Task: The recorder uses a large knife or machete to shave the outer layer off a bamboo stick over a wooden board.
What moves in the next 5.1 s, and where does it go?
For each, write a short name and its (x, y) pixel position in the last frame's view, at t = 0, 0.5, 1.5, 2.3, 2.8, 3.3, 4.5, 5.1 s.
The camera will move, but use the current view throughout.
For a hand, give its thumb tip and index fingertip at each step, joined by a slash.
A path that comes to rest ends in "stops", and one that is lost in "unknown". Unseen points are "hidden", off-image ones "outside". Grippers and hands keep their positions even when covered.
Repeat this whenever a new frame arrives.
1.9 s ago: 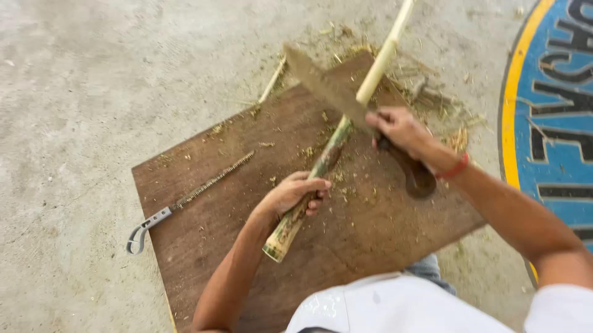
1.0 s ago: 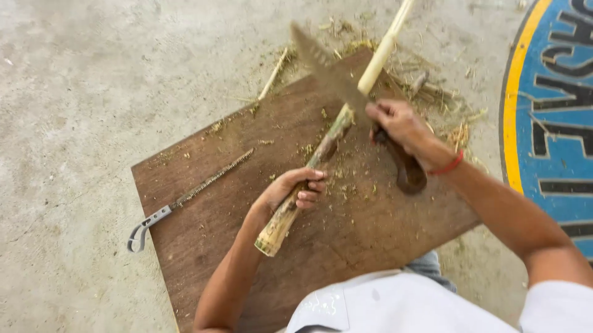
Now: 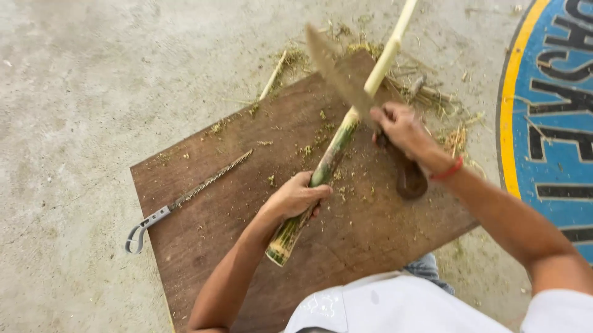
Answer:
bamboo stick: (347, 130) (348, 130) (348, 129) (351, 129) (353, 125) stops
machete with wooden handle: (366, 107) (364, 109) (355, 116) (355, 121) (366, 109) (366, 109) (379, 100) (356, 123)
right hand: (376, 111)/(376, 125) (374, 117)/(372, 130) (365, 121)/(360, 131) (364, 126)/(362, 136) (373, 115)/(372, 128) (374, 113)/(372, 126) (385, 101)/(381, 112) (364, 126)/(363, 138)

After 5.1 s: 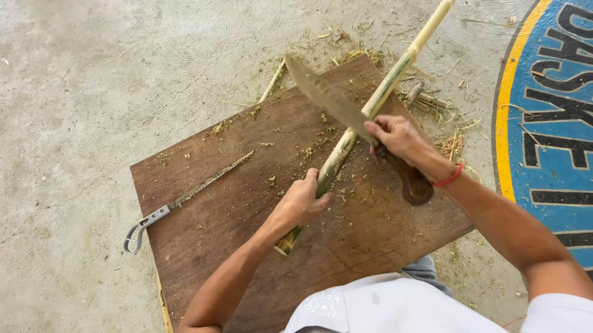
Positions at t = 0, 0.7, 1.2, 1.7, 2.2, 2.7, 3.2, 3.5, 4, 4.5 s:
machete with wooden handle: (359, 123) (368, 107) (354, 123) (374, 114) (380, 107) (365, 118) (368, 122) (366, 124) (377, 117) (371, 113)
left hand: (327, 195)/(319, 185) (322, 195)/(315, 187) (320, 195)/(314, 186) (327, 194)/(315, 189) (331, 195)/(321, 194) (331, 193)/(322, 192) (326, 197)/(315, 185) (321, 196)/(314, 185) (334, 193)/(317, 190) (333, 185)/(317, 181)
right hand: (368, 125)/(366, 138) (375, 111)/(373, 122) (363, 126)/(361, 137) (381, 115)/(379, 129) (386, 108)/(383, 121) (374, 118)/(371, 135) (377, 121)/(375, 134) (374, 126)/(371, 138) (386, 119)/(381, 133) (379, 118)/(375, 125)

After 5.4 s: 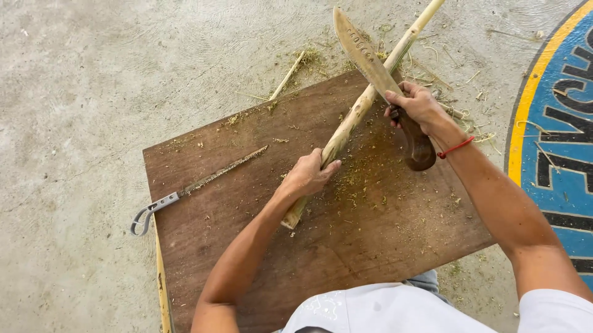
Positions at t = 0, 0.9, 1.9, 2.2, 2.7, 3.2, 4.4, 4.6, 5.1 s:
bamboo stick: (359, 110) (363, 113) (364, 115) (363, 114) (360, 117) (360, 116) (367, 122) (368, 119) (380, 108)
machete with wooden handle: (385, 85) (366, 123) (367, 111) (371, 108) (374, 101) (368, 113) (376, 108) (367, 123) (372, 123)
left hand: (339, 163)/(328, 167) (344, 168)/(334, 170) (346, 172)/(337, 175) (344, 172)/(335, 176) (343, 172)/(336, 176) (339, 171)/(335, 174) (340, 180)/(332, 174) (339, 181)/(332, 173) (331, 174)/(328, 173)
right hand: (388, 92)/(386, 95) (372, 132)/(382, 126) (376, 125)/(396, 125) (379, 121)/(399, 121) (381, 118)/(398, 114) (378, 127)/(398, 125) (385, 121)/(404, 124) (378, 138)/(395, 131) (380, 138)/(400, 132)

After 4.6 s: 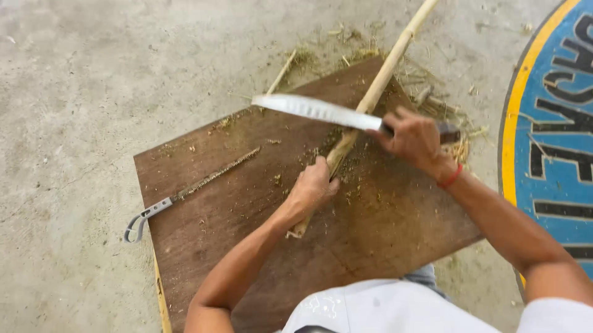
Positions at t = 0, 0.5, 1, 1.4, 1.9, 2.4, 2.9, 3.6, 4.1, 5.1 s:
bamboo stick: (360, 117) (372, 106) (372, 112) (377, 107) (368, 120) (369, 118) (369, 120) (368, 117) (371, 118) (365, 117)
machete with wooden handle: (359, 121) (365, 121) (376, 110) (365, 136) (398, 90) (387, 104) (381, 111) (384, 101) stops
right hand: (371, 135)/(388, 128) (374, 135)/(393, 129) (380, 122)/(403, 122) (372, 150)/(393, 146) (412, 85)/(410, 98) (394, 116)/(395, 125) (387, 121)/(387, 125) (388, 112)/(387, 121) (394, 108)/(395, 120) (393, 111)/(390, 120)

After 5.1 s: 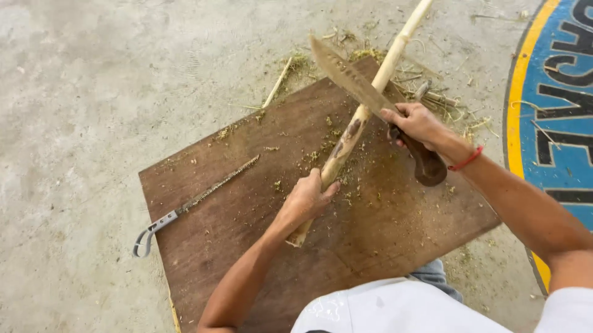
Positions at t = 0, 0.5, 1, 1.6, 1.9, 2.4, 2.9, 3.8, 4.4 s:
machete with wooden handle: (379, 105) (371, 113) (379, 100) (380, 101) (385, 97) (373, 112) (377, 104) (372, 115) (378, 105)
left hand: (338, 185)/(322, 182) (336, 187)/(321, 184) (338, 192)/(327, 191) (337, 192)/(327, 189) (338, 193)/(333, 192) (337, 191)/(331, 191) (334, 190)/(329, 188) (338, 193)/(331, 192) (339, 196)/(330, 193)
right hand: (385, 114)/(383, 122) (376, 120)/(375, 131) (385, 106)/(385, 117) (386, 110)/(384, 116) (389, 106)/(389, 116) (380, 120)/(378, 130) (382, 114)/(380, 127) (378, 124)/(376, 134) (384, 115)/(382, 125)

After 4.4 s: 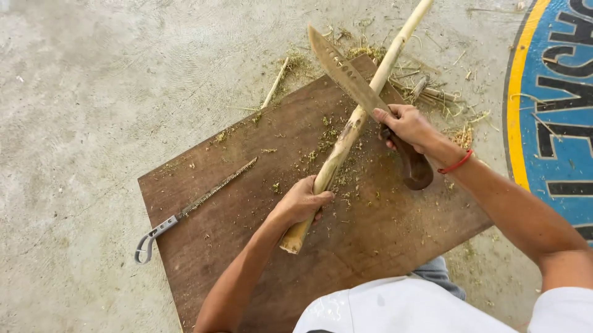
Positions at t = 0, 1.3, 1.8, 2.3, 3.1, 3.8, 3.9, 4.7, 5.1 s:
bamboo stick: (354, 125) (348, 126) (345, 133) (347, 129) (343, 135) (343, 132) (341, 136) (350, 133) (350, 132)
machete with wooden handle: (372, 103) (370, 104) (367, 98) (371, 104) (353, 118) (354, 119) (363, 102) (368, 107) (355, 123)
left hand: (335, 195)/(327, 193) (324, 190)/(324, 191) (329, 192)/(327, 193) (323, 181)/(328, 186) (314, 175)/(332, 184) (308, 171)/(328, 187) (310, 174)/(331, 189) (318, 182)/(328, 195) (315, 178)/(331, 192)
right hand: (377, 112)/(376, 122) (372, 113)/(374, 124) (371, 106)/(368, 115) (377, 112)/(373, 121) (365, 122)/(364, 133) (362, 130)/(363, 141) (369, 116)/(367, 125) (371, 116)/(370, 127) (368, 133)/(370, 137)

